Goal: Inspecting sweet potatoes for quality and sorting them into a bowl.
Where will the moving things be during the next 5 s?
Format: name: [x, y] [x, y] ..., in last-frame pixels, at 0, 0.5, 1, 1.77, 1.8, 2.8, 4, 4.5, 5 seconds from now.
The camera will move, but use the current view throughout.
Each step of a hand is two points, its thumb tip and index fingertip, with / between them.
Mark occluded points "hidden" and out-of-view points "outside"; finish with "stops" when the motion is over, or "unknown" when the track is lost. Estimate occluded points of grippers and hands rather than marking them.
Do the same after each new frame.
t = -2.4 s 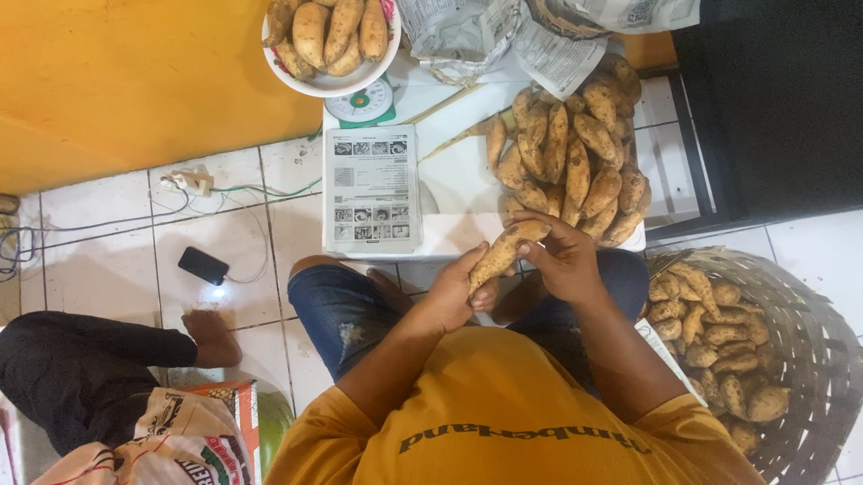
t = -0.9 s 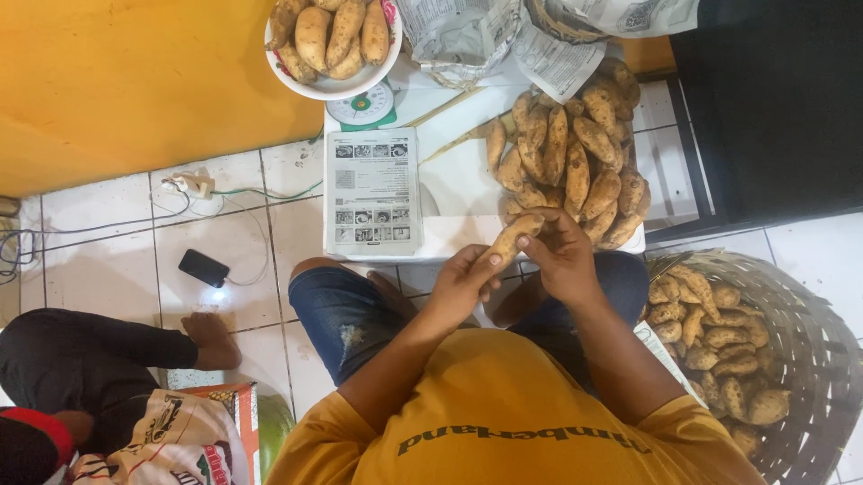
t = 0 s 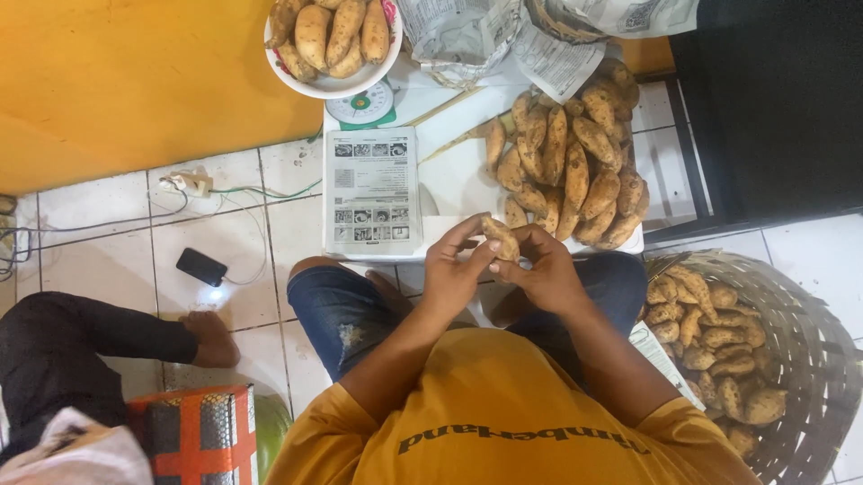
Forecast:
long slender sweet potato: [500, 240] [501, 245] [495, 244] [495, 242] [495, 242] [489, 237] [327, 99] [328, 7] [330, 1]
left hand: [501, 246]/[490, 217] [482, 230]/[483, 213] [500, 242]/[497, 219] [475, 226]/[474, 202] [475, 226]/[473, 201] [485, 240]/[473, 200] [342, 110]/[320, 87] [327, 28]/outside [331, 23]/outside
right hand: [493, 269]/[504, 243] [522, 254]/[505, 253] [513, 249]/[515, 273] [510, 270]/[506, 262] [509, 271]/[507, 261] [515, 257]/[512, 268] [571, 277]/[578, 274] [577, 269]/[581, 267] [574, 266]/[578, 265]

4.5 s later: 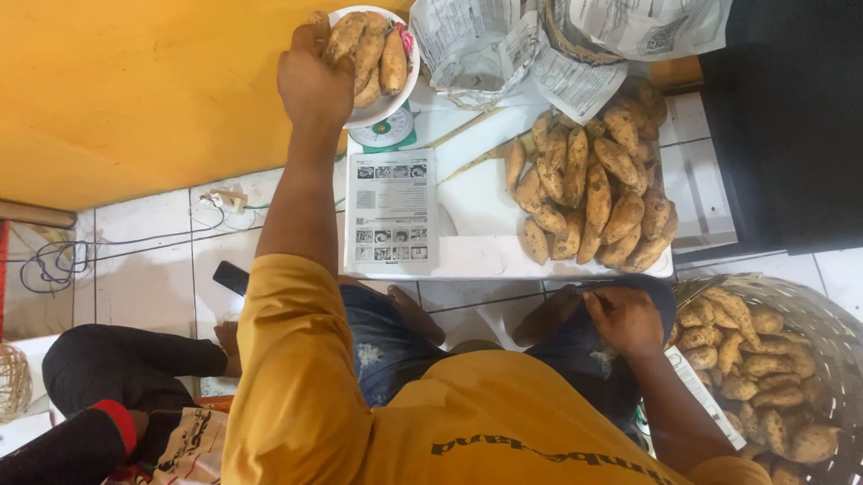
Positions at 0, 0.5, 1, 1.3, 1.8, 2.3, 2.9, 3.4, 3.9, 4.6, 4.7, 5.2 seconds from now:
long slender sweet potato: [343, 42] [345, 35] [342, 62] stops
left hand: [340, 64]/[322, 30] [345, 57]/[329, 35] [371, 129]/[342, 109] [455, 254]/[446, 249] [466, 277]/[457, 255] [465, 275]/[456, 251] [465, 277]/[454, 254] [464, 285]/[457, 258] stops
right hand: [591, 298]/[596, 295] [588, 295]/[592, 294] [582, 295]/[593, 298] [582, 301]/[590, 298] [580, 299]/[587, 298] [573, 299]/[584, 296] [573, 296]/[584, 294] [582, 249]/[625, 193] [588, 247]/[620, 195] [590, 250]/[617, 198] [592, 250]/[618, 198] [598, 249]/[619, 202]

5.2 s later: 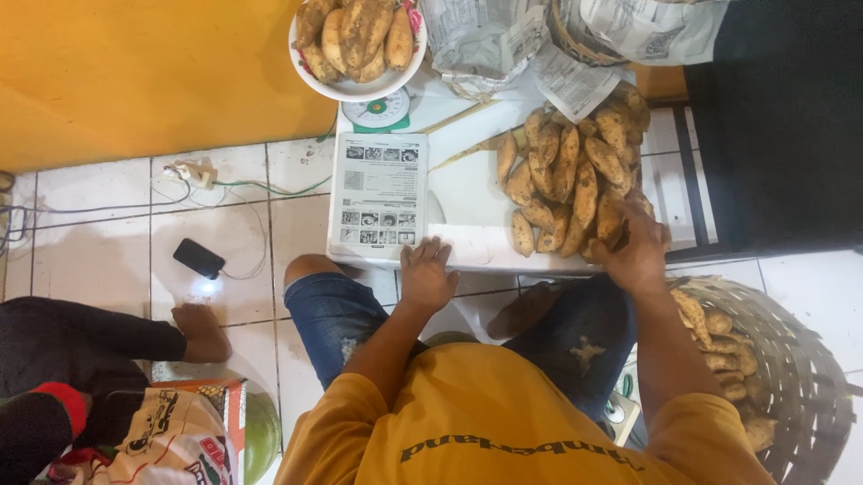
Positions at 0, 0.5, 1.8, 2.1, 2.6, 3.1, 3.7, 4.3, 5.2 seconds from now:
short plump sweet potato: [610, 216] [611, 217] [507, 240] [507, 240] [508, 240] [509, 240] [509, 243] [500, 238] [503, 237]
left hand: [456, 274]/[447, 249] [456, 274]/[448, 250] [509, 243]/[493, 209] [478, 223]/[485, 209] [492, 236]/[492, 209] [495, 246]/[483, 216] [495, 240]/[489, 216] [500, 246]/[487, 211] [504, 252]/[483, 211]
right hand: [589, 245]/[612, 201] [592, 234]/[616, 197] [498, 262]/[522, 225] [501, 263]/[522, 231] [511, 263]/[518, 235] [506, 266]/[522, 235] [505, 266]/[517, 245] [513, 258]/[511, 247] [503, 266]/[520, 242]

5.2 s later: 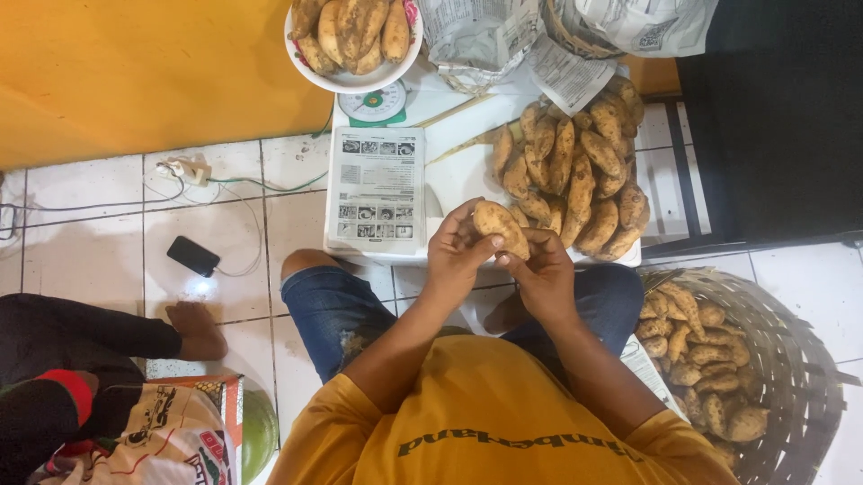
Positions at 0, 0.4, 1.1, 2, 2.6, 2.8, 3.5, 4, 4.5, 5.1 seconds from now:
short plump sweet potato: [500, 229] [498, 228] [485, 235] [515, 266] [519, 258] [516, 246] [511, 248] [516, 238] [527, 236] [528, 233]
left hand: [502, 243]/[480, 202] [491, 230]/[483, 203] [486, 225]/[494, 220] [501, 241]/[514, 278] [523, 262]/[519, 247] [524, 267]/[508, 235] [510, 248]/[511, 233] [526, 265]/[508, 223] [520, 265]/[511, 227] [519, 256]/[510, 227]
right hand: [501, 257]/[518, 234] [509, 253]/[510, 240] [515, 250]/[523, 236] [518, 246]/[514, 238] [518, 234]/[509, 214] [524, 232]/[512, 212] [536, 230]/[517, 210] [524, 241]/[526, 210] [554, 219]/[538, 200] [541, 226]/[541, 207]

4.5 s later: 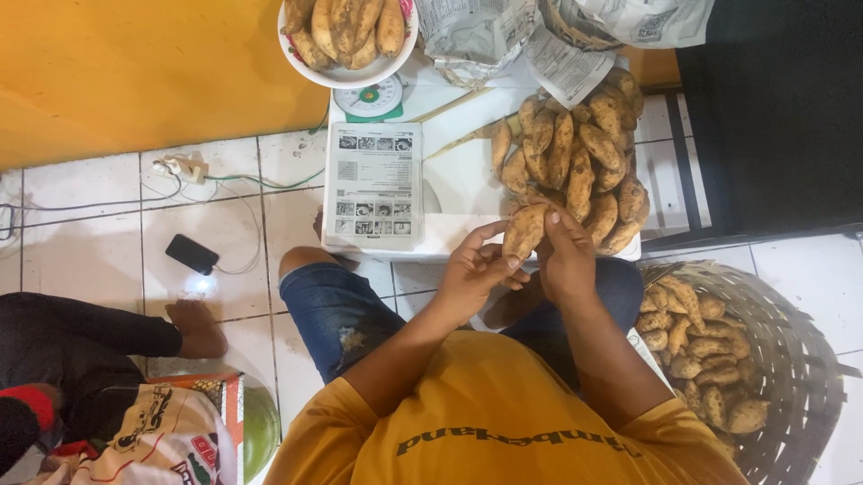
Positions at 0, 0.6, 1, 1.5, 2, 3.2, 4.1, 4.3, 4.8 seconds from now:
short plump sweet potato: [525, 232] [525, 229] [523, 232] [521, 235] [521, 237] [520, 242] [487, 228] stops
left hand: [517, 261]/[508, 223] [516, 252]/[508, 223] [502, 242]/[502, 231] [482, 235]/[492, 240] [492, 236]/[492, 223] [501, 243]/[505, 240] [512, 256]/[486, 213] stops
right hand: [551, 214]/[535, 196] [538, 221]/[538, 203] [533, 223]/[537, 204] [531, 225]/[532, 207] [533, 225]/[535, 208] [553, 217]/[535, 205] [512, 240]/[515, 227] [513, 238]/[515, 231] [533, 225]/[533, 225]

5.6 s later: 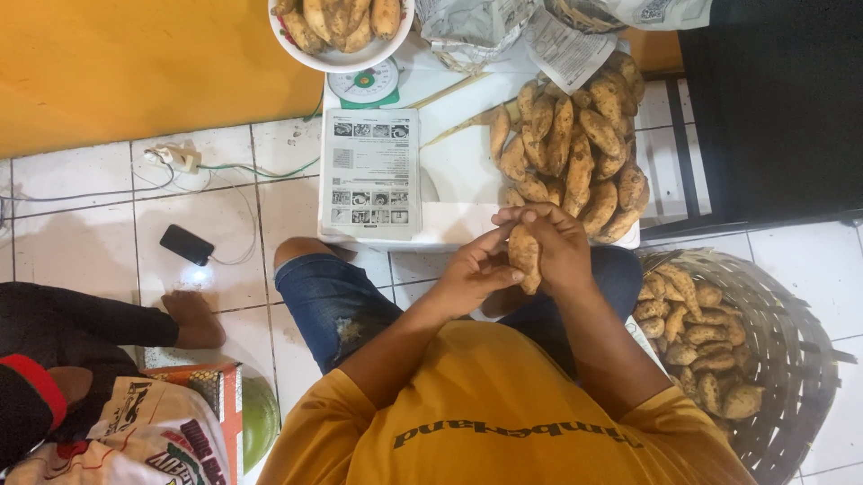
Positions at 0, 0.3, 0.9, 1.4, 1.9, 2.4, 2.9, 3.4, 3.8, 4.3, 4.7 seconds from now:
short plump sweet potato: [525, 256] [516, 241] [504, 238] [509, 232] [494, 223] [495, 222] [398, 169] outside outside stops
left hand: [519, 280]/[515, 225] [511, 259]/[509, 211] [484, 226]/[503, 203] [485, 223]/[498, 211] [495, 226]/[486, 202] [491, 221]/[496, 205] [391, 157]/[392, 148] outside outside outside outside
right hand: [528, 212]/[519, 214] [525, 216]/[503, 191] [518, 228]/[509, 203] [509, 230]/[512, 213] [502, 240]/[506, 205] [509, 237]/[519, 212] [552, 265]/[553, 255] [569, 268]/[574, 257] [577, 263]/[583, 253] stops

